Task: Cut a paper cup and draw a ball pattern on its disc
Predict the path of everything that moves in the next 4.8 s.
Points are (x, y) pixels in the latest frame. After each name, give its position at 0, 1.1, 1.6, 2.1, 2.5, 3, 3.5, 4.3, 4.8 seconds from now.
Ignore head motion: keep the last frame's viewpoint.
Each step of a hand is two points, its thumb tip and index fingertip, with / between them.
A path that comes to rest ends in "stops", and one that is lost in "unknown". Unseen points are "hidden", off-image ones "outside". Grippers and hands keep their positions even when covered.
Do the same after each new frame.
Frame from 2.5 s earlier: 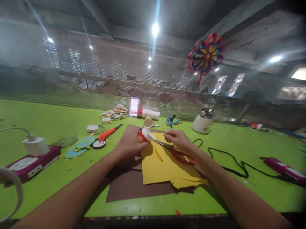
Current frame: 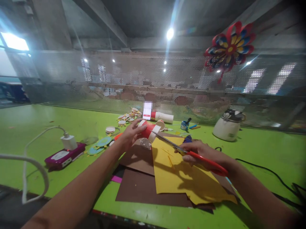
red and white paper cup: (150, 131) (147, 129) (147, 128) (148, 129) (150, 129) (152, 130) (152, 131) (153, 132) (145, 125)
large red-handled scissors: (188, 153) (182, 153) (183, 153) (182, 155) (183, 154) (184, 154) (182, 154) (183, 155) (184, 150)
left hand: (148, 126)/(147, 120) (147, 127)/(149, 121) (146, 130)/(148, 122) (146, 130)/(148, 121) (147, 131)/(149, 120) (149, 131)/(151, 122) (149, 132)/(152, 123) (147, 128)/(149, 125) (140, 125)/(139, 118)
right hand: (181, 160)/(177, 156) (172, 155)/(176, 162) (173, 153)/(175, 162) (171, 155)/(174, 158) (172, 155)/(172, 159) (173, 154)/(173, 159) (171, 155)/(172, 161) (183, 162)/(172, 154) (187, 158)/(174, 152)

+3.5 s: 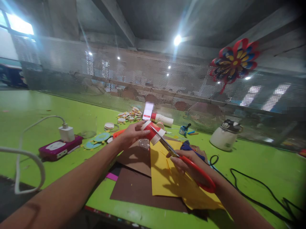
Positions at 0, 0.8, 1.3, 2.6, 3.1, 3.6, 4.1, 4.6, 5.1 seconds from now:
red and white paper cup: (154, 132) (154, 133) (147, 124) (152, 128) (151, 128) (155, 126) (158, 131) stops
large red-handled scissors: (182, 158) (182, 159) (182, 154) (181, 159) (179, 157) (183, 153) (181, 152) (179, 152) (178, 153)
left hand: (151, 133)/(154, 123) (149, 127)/(151, 125) (142, 124)/(141, 118) (149, 134)/(147, 121) (149, 130)/(145, 121) (152, 132)/(150, 124) (155, 139)/(154, 126) (155, 136)/(154, 126) (155, 136)/(154, 127)
right hand: (171, 158)/(170, 164) (181, 166)/(170, 157) (185, 163)/(173, 155) (183, 163)/(171, 158) (181, 158)/(172, 151) (185, 154)/(175, 141) (184, 154)/(175, 142) stops

